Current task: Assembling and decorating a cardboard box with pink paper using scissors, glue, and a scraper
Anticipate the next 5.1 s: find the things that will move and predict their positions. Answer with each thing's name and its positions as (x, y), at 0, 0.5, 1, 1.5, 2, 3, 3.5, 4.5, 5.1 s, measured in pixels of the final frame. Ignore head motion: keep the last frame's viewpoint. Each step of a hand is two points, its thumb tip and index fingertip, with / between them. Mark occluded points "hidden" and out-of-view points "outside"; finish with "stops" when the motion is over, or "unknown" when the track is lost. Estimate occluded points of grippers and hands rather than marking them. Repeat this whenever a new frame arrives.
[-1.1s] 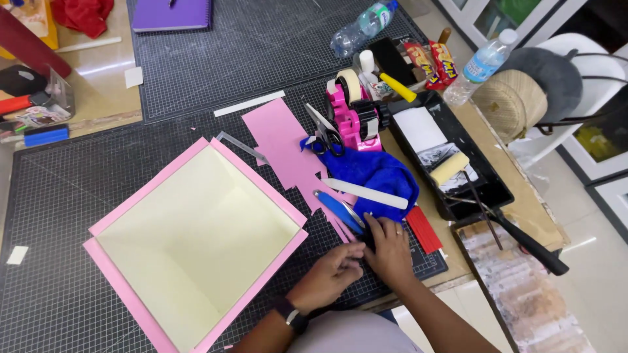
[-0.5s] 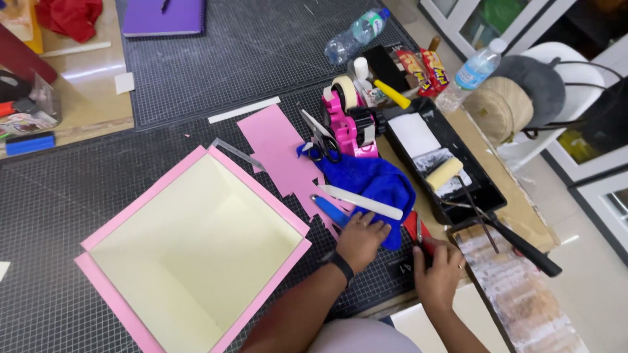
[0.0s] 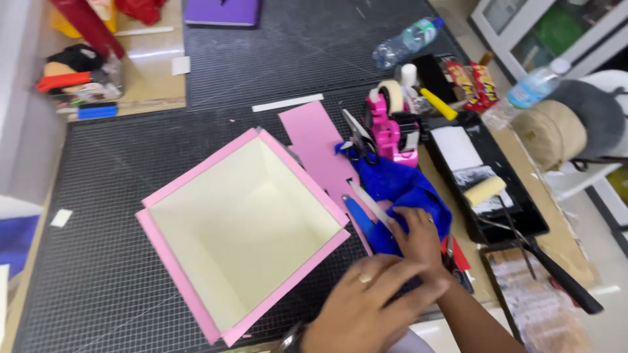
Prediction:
pink paper-covered open box: (243, 233) (243, 233) (183, 208) (186, 208) (186, 209) (187, 195) (199, 190) (194, 189) (195, 193)
white bone folder scraper: (373, 207) (367, 199) (317, 187) (279, 149) (262, 249) hidden hidden hidden hidden
left hand: (417, 308)/(443, 284) (156, 283)/(181, 217) (272, 202)/(235, 131) (260, 204)/(227, 157) (260, 199)/(234, 154) (238, 255)/(247, 247) (243, 230)/(241, 232) (251, 229)/(244, 222) (229, 243)/(221, 237)
right hand: (390, 221)/(394, 209) (379, 214)/(379, 210) (330, 201)/(330, 182) (305, 162)/(292, 144) (299, 257)/(280, 234) (293, 170)/(293, 153) (260, 171)/(259, 144) (261, 220)/(251, 221) (248, 229)/(241, 224)

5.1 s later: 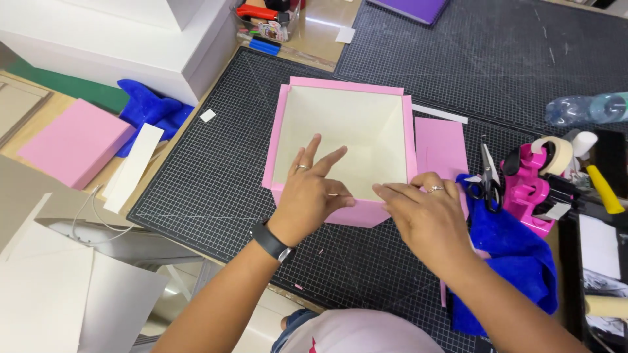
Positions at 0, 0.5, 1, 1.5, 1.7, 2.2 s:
left hand: (354, 205)/(348, 196) (335, 200)/(329, 191) (313, 196)/(306, 185) (284, 190)/(277, 173) (286, 190)/(279, 186) (289, 193)/(276, 185)
right hand: (384, 202)/(378, 195) (347, 199)/(344, 200) (324, 194)/(324, 191) (373, 209)/(373, 187) (397, 208)/(398, 203) (399, 209)/(404, 202)

